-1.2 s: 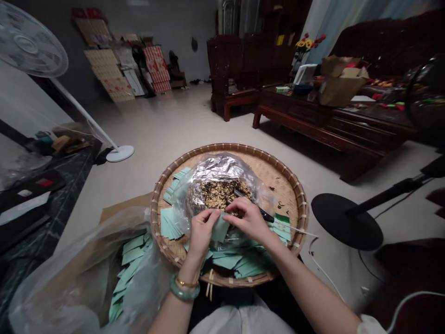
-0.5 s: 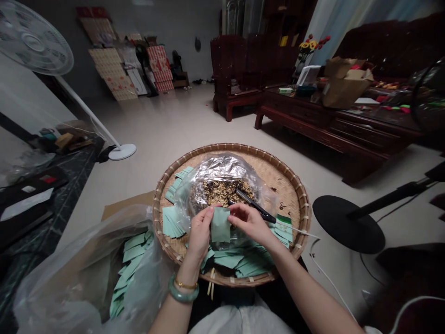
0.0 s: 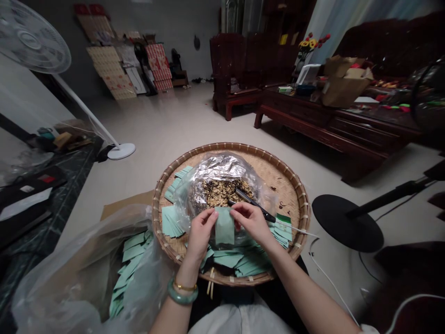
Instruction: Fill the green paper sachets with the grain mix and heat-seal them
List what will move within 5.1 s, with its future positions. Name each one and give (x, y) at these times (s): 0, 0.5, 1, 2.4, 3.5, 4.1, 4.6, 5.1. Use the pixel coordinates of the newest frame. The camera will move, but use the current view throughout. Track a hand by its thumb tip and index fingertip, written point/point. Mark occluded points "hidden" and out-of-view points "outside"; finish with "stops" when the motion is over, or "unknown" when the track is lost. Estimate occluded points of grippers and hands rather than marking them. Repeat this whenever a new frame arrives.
black handheld heat sealer: (257, 207) (257, 207) (257, 207) (252, 204) (244, 210) (240, 212) stops
green paper sachet: hidden hidden hidden (225, 219) (230, 228) (228, 232) stops
left hand: (221, 213)/(221, 211) (132, 237)/(153, 208) (188, 215)/(193, 211) (232, 223)/(231, 219) (231, 214)/(230, 205) (229, 210)/(229, 209) stops
right hand: (229, 212)/(230, 212) (220, 223)/(218, 225) (214, 248)/(212, 250) (244, 210)/(244, 193) (238, 216)/(234, 210) (230, 213)/(233, 213) stops

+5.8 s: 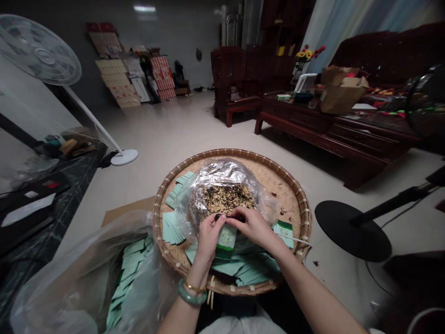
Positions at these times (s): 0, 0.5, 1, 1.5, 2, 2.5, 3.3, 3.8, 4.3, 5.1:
black handheld heat sealer: (238, 218) (236, 218) (238, 218) (239, 218) (240, 217) (248, 211) (245, 218) (248, 210) (254, 213) (254, 213)
green paper sachet: (226, 240) (225, 240) (225, 240) (226, 240) (227, 241) (228, 231) (226, 238) (223, 235) (225, 236) (128, 231)
left hand: (227, 217)/(227, 217) (226, 217)/(227, 217) (226, 217)/(227, 217) (227, 216)/(227, 216) (231, 220)/(231, 216) (235, 228)/(231, 223) (228, 215)/(226, 214) (229, 221)/(222, 209) (224, 217)/(225, 223) (140, 243)/(152, 216)
right hand: (227, 220)/(230, 221) (226, 220)/(229, 221) (227, 220)/(230, 221) (227, 220)/(230, 221) (230, 219)/(232, 220) (238, 210)/(237, 211) (233, 220)/(232, 218) (239, 210)/(238, 205) (231, 217)/(232, 216) (249, 200)/(239, 205)

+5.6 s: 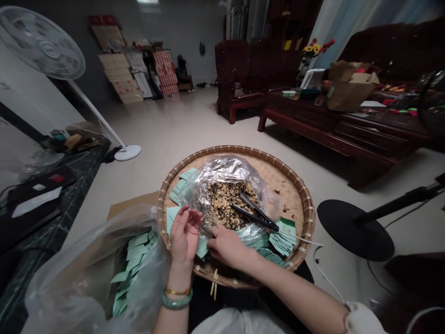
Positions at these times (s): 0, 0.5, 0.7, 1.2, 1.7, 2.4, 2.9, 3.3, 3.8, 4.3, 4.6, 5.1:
black handheld heat sealer: (258, 215) (258, 215) (258, 215) (258, 215) (260, 205) (256, 214) (251, 215) stops
green paper sachet: hidden (229, 224) (231, 230) (231, 226) (227, 225) (235, 234) (232, 237) stops
left hand: (187, 212)/(186, 207) (231, 219)/(229, 220) (235, 221)/(235, 224) (241, 227)/(237, 223) (236, 224)/(231, 222) (239, 220)/(237, 214) (233, 212)/(232, 210) stops
right hand: (210, 250)/(212, 250) (234, 217)/(237, 219) (236, 221)/(241, 225) (244, 208)/(242, 212) (250, 209)/(251, 196) (244, 221)/(238, 214) (241, 224)/(235, 216) stops

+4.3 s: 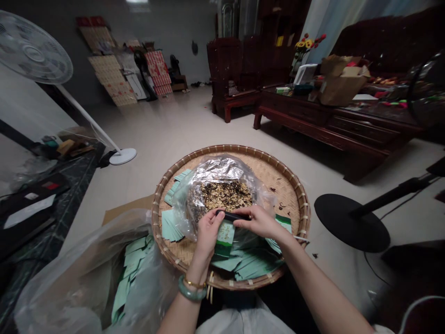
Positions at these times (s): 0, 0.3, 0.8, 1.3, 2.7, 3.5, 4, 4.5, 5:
black handheld heat sealer: (239, 217) (239, 217) (239, 217) (239, 217) (246, 209) (252, 216) stops
green paper sachet: (225, 238) (224, 237) (224, 238) (224, 238) (224, 230) (224, 240) (180, 220) hidden hidden
left hand: (226, 212)/(224, 210) (226, 213)/(224, 210) (225, 213)/(224, 211) (225, 213)/(224, 211) (228, 220)/(220, 208) (224, 216)/(224, 223) (180, 225)/(184, 213) (200, 217)/(198, 211) (206, 218)/(204, 214)
right hand: (233, 224)/(227, 217) (234, 224)/(228, 217) (233, 225)/(228, 218) (233, 224)/(228, 218) (240, 212)/(237, 204) (227, 218)/(229, 224) (245, 201)/(234, 209) (225, 256)/(227, 251) (229, 245)/(230, 251)

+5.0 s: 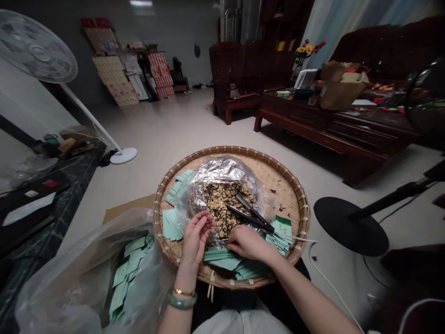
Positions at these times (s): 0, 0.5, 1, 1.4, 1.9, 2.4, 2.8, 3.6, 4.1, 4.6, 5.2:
green paper sachet: (220, 253) (222, 237) (219, 225) (228, 232) (228, 237) (228, 237) (227, 231) (222, 229) (222, 235) (221, 230) (215, 230)
left hand: (208, 217)/(206, 213) (207, 216)/(208, 213) (223, 222)/(216, 217) (231, 228)/(229, 231) (229, 227)/(231, 228) (228, 227)/(231, 226) (222, 228)/(222, 226) (211, 225)/(215, 221) (208, 226)/(215, 222) (218, 240)/(221, 219) (210, 237)/(212, 221)
right hand: (230, 245)/(231, 250) (235, 224)/(235, 231) (233, 221)/(228, 221) (232, 221)/(223, 204) (234, 221)/(224, 212) (234, 224)/(226, 216) (240, 217)/(235, 217) (225, 234)/(219, 227) (228, 235)/(216, 233) (224, 223)/(215, 231) (231, 214)/(227, 223)

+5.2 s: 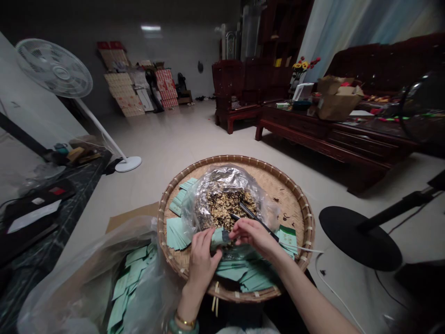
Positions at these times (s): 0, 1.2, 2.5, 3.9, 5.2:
green paper sachet: (220, 238) (210, 236) (223, 216) stops
left hand: (214, 246)/(217, 229) (211, 240)/(206, 225) (226, 220)/(221, 206) (222, 221)/(218, 209) (223, 222)/(218, 208)
right hand: (235, 222)/(232, 231) (226, 222)/(221, 215) (232, 209)/(223, 203) (232, 200)/(226, 197) (234, 201)/(222, 190)

